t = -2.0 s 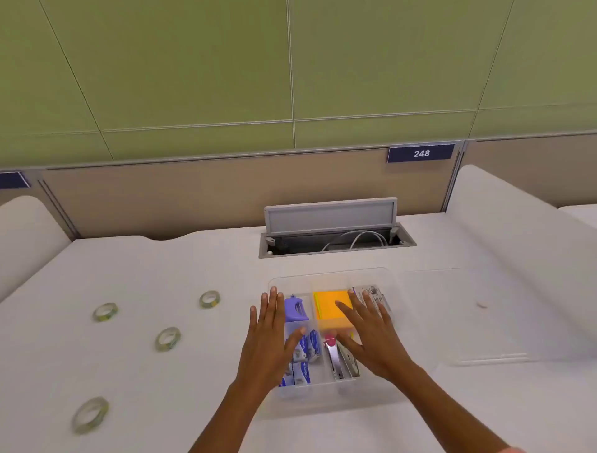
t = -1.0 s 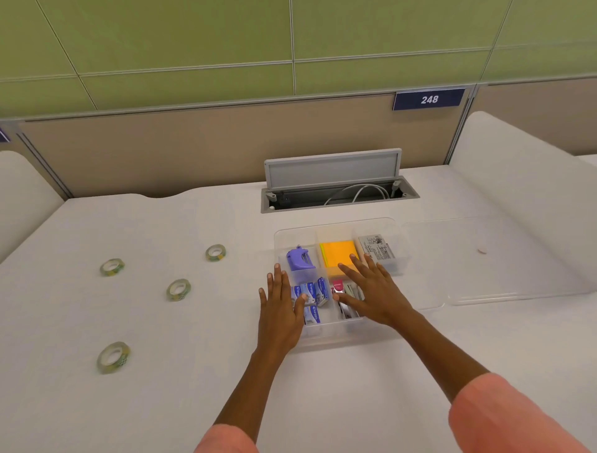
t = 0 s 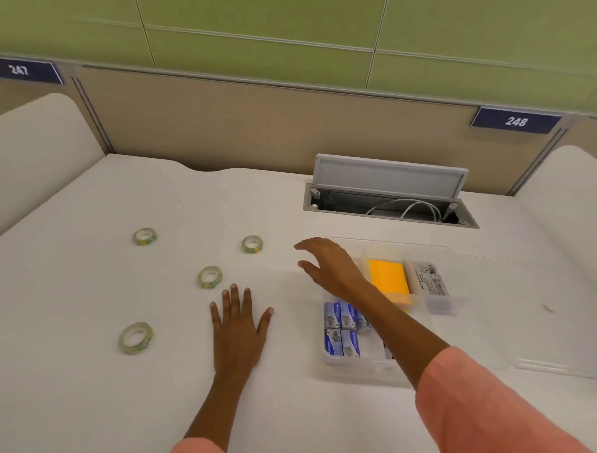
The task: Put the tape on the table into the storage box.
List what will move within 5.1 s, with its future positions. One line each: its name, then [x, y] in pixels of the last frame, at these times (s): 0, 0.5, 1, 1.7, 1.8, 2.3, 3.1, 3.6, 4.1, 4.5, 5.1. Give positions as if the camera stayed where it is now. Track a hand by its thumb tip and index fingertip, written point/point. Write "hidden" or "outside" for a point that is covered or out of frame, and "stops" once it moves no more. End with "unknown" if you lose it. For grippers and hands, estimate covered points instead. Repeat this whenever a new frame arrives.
small clear tape roll: [252, 244] [252, 244] [263, 260] [354, 259] [393, 271] [449, 315] [439, 324] [434, 324] stops
left hand: [268, 307]/[246, 296] [267, 309]/[244, 291] [268, 309]/[244, 290] [269, 309]/[244, 294] [270, 310]/[244, 294] [276, 318]/[254, 294] [275, 317]/[256, 296] [274, 343]/[261, 330] [158, 382]/[146, 365] [127, 374]/[103, 368] [133, 369]/[103, 362]
right hand: [300, 261]/[297, 244] [261, 255]/[257, 240] [261, 266]/[268, 258] [356, 269]/[364, 248] [388, 281]/[398, 260] [440, 326]/[454, 305] [432, 335]/[435, 314] [432, 304]/[431, 290] [281, 305]/[277, 289] [195, 328]/[186, 313] [133, 347]/[126, 319]

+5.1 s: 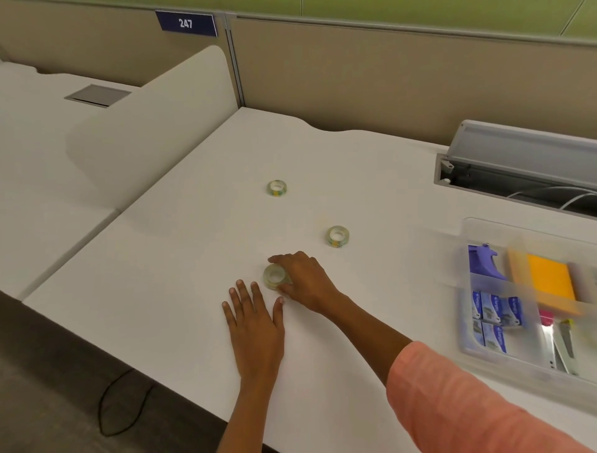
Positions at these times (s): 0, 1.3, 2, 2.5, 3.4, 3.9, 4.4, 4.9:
wider clear tape roll: [275, 276] outside outside outside stops
small greenish tape roll: [338, 235] [338, 235] [338, 235] [338, 235] [338, 235] [338, 235] [340, 237] [374, 264]
left hand: [280, 301]/[252, 289] [537, 305]/[508, 264] [552, 330]/[517, 283] [555, 334]/[514, 284] [399, 279]/[380, 246] [350, 266]/[328, 257] stops
right hand: [278, 283]/[273, 257] outside outside outside [488, 291]/[486, 270] [380, 258]/[372, 238] [353, 258]/[346, 237] [374, 272]/[379, 255]

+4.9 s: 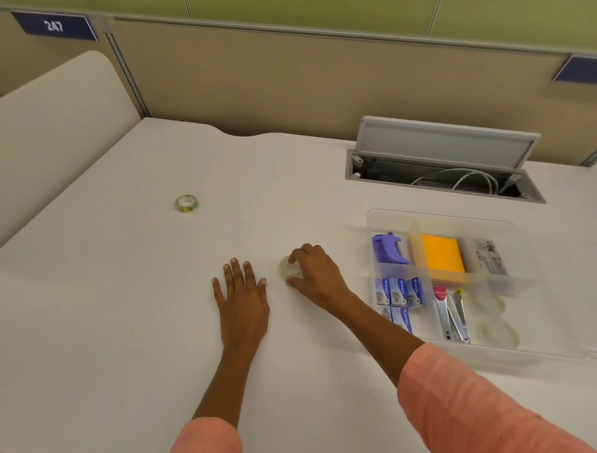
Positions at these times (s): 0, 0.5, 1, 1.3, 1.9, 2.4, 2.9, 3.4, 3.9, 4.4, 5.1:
small greenish tape roll: [291, 269] [344, 248] [507, 269] [527, 298] [515, 304] stops
small greenish tape roll: [187, 203] [187, 203] [187, 203] [187, 203] [187, 203] [187, 203] [187, 203] [187, 203] [187, 203] [187, 203] [213, 223]
left hand: [260, 278]/[244, 265] [324, 277]/[309, 253] [441, 289]/[417, 260] [445, 294]/[412, 258] [453, 301]/[412, 261] [455, 302]/[412, 261] [458, 294]/[414, 257] [332, 277]/[314, 252] [228, 280]/[207, 263] [219, 272]/[193, 257] [219, 273]/[194, 259]
right hand: [289, 278]/[293, 259] [345, 263]/[355, 226] [496, 283]/[513, 252] [523, 315]/[538, 285] [519, 318]/[523, 293] [513, 314]/[502, 306] [521, 309]/[510, 295] [406, 260]/[393, 243] [280, 244]/[266, 226] [219, 222]/[209, 205] [214, 231]/[218, 223]

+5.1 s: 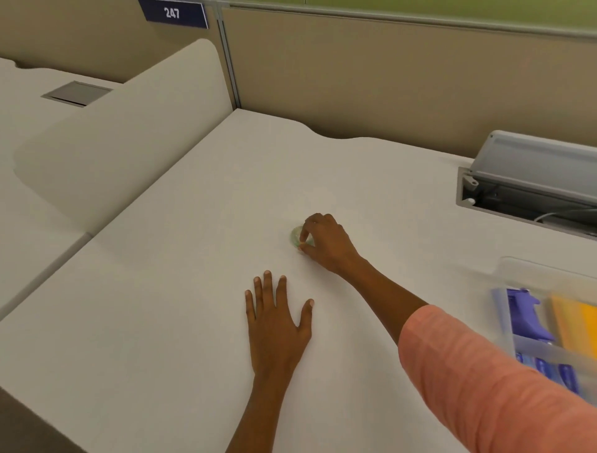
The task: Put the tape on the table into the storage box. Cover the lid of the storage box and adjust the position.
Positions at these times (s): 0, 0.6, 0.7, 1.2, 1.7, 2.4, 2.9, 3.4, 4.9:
small greenish tape roll: [301, 237] [416, 260] [486, 274] outside outside outside outside stops
left hand: [308, 301]/[280, 276] [347, 307]/[328, 281] [392, 309]/[375, 279] outside outside outside outside outside outside/[585, 262]
right hand: [303, 247]/[307, 238] [421, 276]/[429, 238] [480, 290]/[492, 248] outside outside outside outside outside outside

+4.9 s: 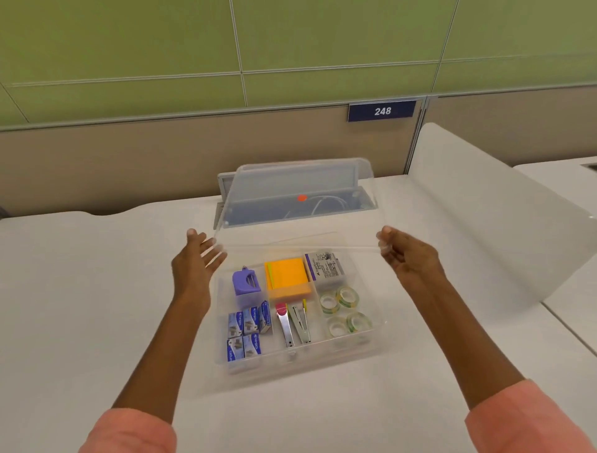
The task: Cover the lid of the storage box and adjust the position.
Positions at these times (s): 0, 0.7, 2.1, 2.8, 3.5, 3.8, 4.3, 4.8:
clear plastic lid with red sticker: [301, 205] [297, 284] [292, 292] [298, 302] [295, 295] stops
left hand: [195, 233]/[210, 237] [216, 302]/[215, 305] [207, 316]/[211, 321] [219, 246]/[211, 272] [266, 279]/[238, 256] [273, 298]/[244, 268] [220, 303]/[220, 298] [220, 308]/[218, 314]
right hand: [382, 231]/[382, 232] [376, 296]/[380, 294] [374, 290]/[371, 293] [324, 225]/[341, 236] [314, 264]/[332, 236] [316, 278]/[340, 245] [362, 282]/[355, 281] [369, 290]/[372, 314]

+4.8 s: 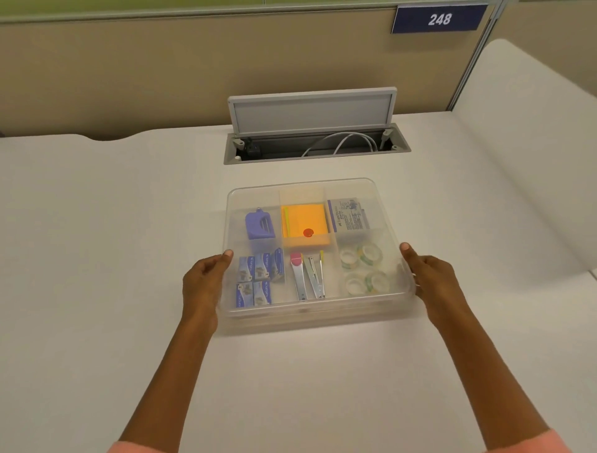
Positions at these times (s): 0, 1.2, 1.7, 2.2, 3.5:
left hand: [233, 252]/[230, 258] [242, 297]/[234, 304] [235, 181]/[238, 197] [243, 181]/[244, 192] [311, 264]/[287, 221]
right hand: [400, 245]/[398, 270] [395, 250]/[391, 261] [362, 167]/[365, 185] [359, 171]/[360, 185] [322, 268]/[332, 223]

